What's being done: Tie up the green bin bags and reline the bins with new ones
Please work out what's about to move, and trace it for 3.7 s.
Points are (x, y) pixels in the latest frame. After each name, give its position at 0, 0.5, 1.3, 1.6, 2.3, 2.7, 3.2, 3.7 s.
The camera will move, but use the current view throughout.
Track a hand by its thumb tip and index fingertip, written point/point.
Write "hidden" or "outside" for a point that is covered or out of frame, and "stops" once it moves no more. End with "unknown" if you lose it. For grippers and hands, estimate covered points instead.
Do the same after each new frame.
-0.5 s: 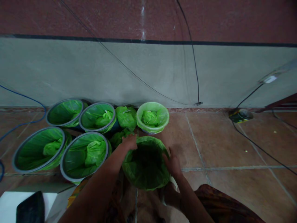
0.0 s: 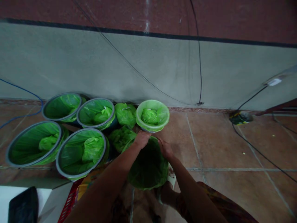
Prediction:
left hand: (150, 138)/(151, 139) (141, 139)/(143, 132) (145, 135)/(145, 135) (142, 137)/(143, 134) (147, 130)/(148, 132) (142, 135)/(143, 135) (138, 137)/(139, 137) (143, 137)/(144, 132)
right hand: (158, 141)/(155, 138) (163, 145)/(161, 143) (158, 137)/(155, 135) (159, 141)/(156, 141) (166, 140)/(165, 137) (156, 136)/(154, 134) (159, 140)/(158, 138) (153, 135)/(151, 134)

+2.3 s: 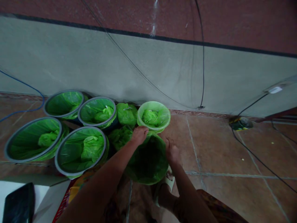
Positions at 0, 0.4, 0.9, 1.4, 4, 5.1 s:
left hand: (148, 131)/(149, 133) (143, 136)/(143, 136) (138, 137)/(139, 137) (144, 138)/(145, 132) (137, 139)/(137, 139) (131, 144)/(130, 142)
right hand: (166, 141)/(165, 138) (156, 137)/(154, 135) (159, 142)/(158, 139) (153, 136)/(151, 135) (151, 138)/(150, 137) (147, 137)/(144, 137)

